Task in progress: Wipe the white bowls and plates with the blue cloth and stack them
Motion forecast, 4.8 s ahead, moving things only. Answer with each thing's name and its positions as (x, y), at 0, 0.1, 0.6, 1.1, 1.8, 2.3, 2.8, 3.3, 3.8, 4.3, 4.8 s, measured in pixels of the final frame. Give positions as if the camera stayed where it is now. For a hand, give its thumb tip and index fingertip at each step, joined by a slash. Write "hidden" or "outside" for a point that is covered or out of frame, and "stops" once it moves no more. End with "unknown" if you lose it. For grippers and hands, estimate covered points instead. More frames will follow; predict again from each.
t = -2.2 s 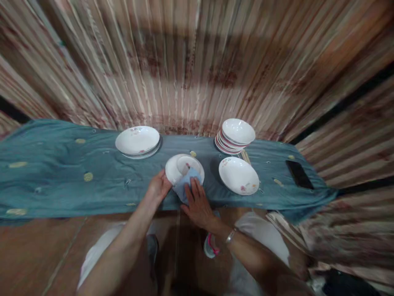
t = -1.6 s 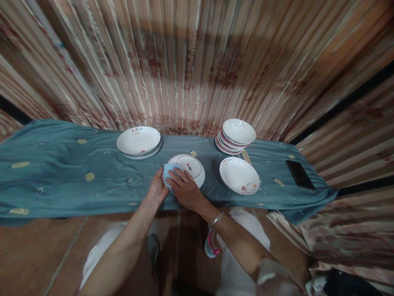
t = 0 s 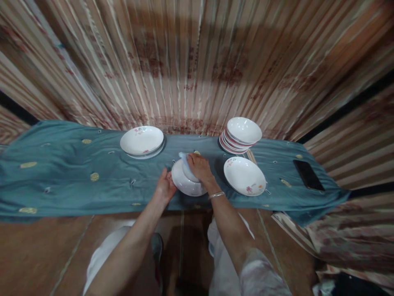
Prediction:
light blue cloth: (186, 166) (187, 165) (198, 165) (204, 180) (185, 184) (176, 167) (194, 166) (206, 174) (195, 193) (177, 185) (171, 168)
right hand: (189, 157)/(188, 157) (191, 158)/(190, 157) (202, 167)/(201, 160) (206, 182)/(204, 175) (189, 191)/(183, 184) (179, 170)/(177, 165) (199, 165)/(198, 161) (208, 176)/(205, 173) (198, 190)/(195, 189) (184, 191)/(177, 180) (174, 161)/(174, 162)

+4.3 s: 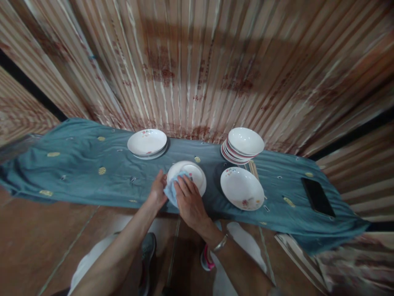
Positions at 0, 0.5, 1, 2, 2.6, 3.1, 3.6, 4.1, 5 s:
light blue cloth: (172, 188) (169, 170) (191, 164) (194, 189) (173, 179) (164, 170) (169, 163) (191, 163) (196, 189)
left hand: (164, 172)/(175, 170) (166, 166)/(173, 163) (174, 171)/(173, 169) (167, 167)/(170, 162) (167, 167)/(174, 163) (161, 163)/(169, 161) (162, 161)/(172, 161) (170, 163)/(170, 165) (169, 166)/(169, 165)
right hand: (177, 195)/(172, 183) (172, 165)/(173, 166) (194, 160)/(190, 165) (195, 194)/(198, 182) (176, 192)/(171, 177) (167, 179)/(162, 171) (173, 159)/(169, 160) (193, 160)/(188, 163) (197, 195)/(200, 182)

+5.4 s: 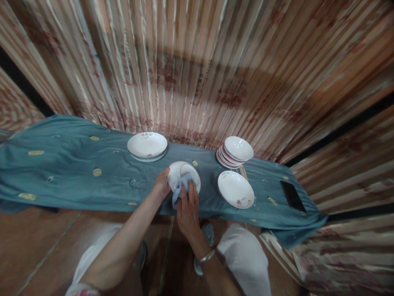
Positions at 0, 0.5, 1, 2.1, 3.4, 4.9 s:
light blue cloth: (182, 186) (172, 180) (168, 170) (193, 168) (189, 195) (171, 171)
left hand: (171, 169)/(173, 167) (170, 167)/(172, 169) (165, 163)/(171, 164) (175, 166)/(174, 169) stops
right hand: (182, 200)/(181, 183) (174, 192)/(169, 177) (170, 176)/(166, 168) (196, 166)/(191, 167) (188, 203)/(195, 188) (173, 168)/(172, 161)

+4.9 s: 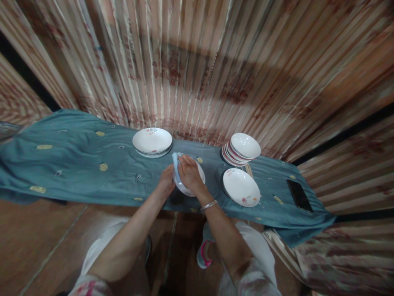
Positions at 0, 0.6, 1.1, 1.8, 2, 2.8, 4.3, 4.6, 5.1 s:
light blue cloth: (176, 167) (190, 163) (201, 172) (188, 186) (180, 178) (176, 166) (205, 178) (200, 194) (201, 202)
white floral plate: (190, 177) (188, 177) (188, 177) (189, 175) (189, 175) (189, 177) (191, 177) (193, 175) (201, 175)
left hand: (178, 164)/(178, 164) (178, 163)/(177, 164) (178, 163)/(177, 164) (178, 163)/(177, 163) (176, 161)/(178, 165) (175, 158)/(179, 159) (186, 163)/(183, 166) (189, 161)/(184, 164) (198, 163)/(197, 165)
right hand: (178, 164)/(177, 157) (192, 160)/(188, 160) (203, 174)/(199, 169) (189, 195)/(189, 180) (182, 189)/(178, 176) (179, 161)/(175, 161) (208, 180)/(204, 175) (202, 195)/(201, 189) (205, 199)/(202, 193)

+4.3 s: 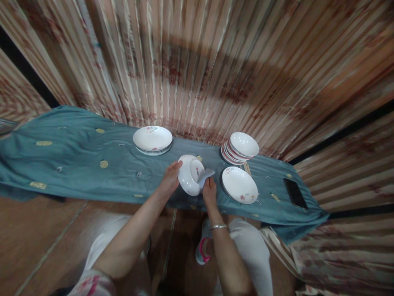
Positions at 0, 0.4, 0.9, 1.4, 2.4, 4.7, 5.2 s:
light blue cloth: (205, 176) (200, 191) (200, 198) (221, 187) (251, 219) (172, 159) (168, 155)
white floral plate: (191, 174) (193, 172) (200, 171) (217, 168) (242, 185) stops
left hand: (186, 160)/(183, 163) (189, 159)/(185, 161) (199, 160)/(197, 163) (218, 174)/(218, 175) (247, 210)/(250, 209) (158, 153)/(148, 145) unknown
right hand: (207, 178)/(204, 173) (202, 192)/(200, 187) (205, 196)/(202, 190) (226, 180)/(218, 177) (252, 203)/(246, 204) (175, 154)/(173, 156) (164, 146)/(167, 151)

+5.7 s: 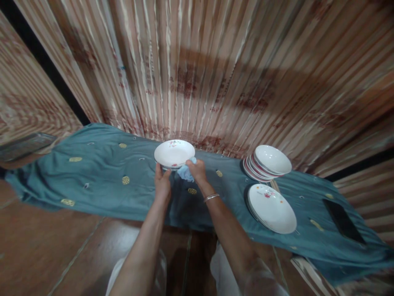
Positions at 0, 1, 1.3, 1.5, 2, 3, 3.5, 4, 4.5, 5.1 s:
light blue cloth: (187, 171) (244, 191) (216, 196) (217, 195) (203, 195) (224, 184) (207, 202) (203, 181) (218, 172) (217, 176)
white floral plate: (174, 153) (216, 191) (218, 193) (217, 192) (221, 192) (225, 194) (229, 194) (230, 195) (227, 195) (226, 194)
left hand: (171, 167)/(163, 158) (197, 193)/(192, 187) (200, 193)/(196, 188) (199, 190)/(196, 185) (204, 190)/(198, 181) (208, 193)/(199, 180) stops
right hand: (187, 161)/(187, 166) (241, 184)/(239, 188) (215, 199)/(213, 191) (222, 199)/(216, 191) (206, 203)/(197, 197) (224, 196)/(218, 195) (211, 210)/(206, 202) (207, 184)/(201, 173) (220, 176)/(218, 171) (220, 186)/(214, 177)

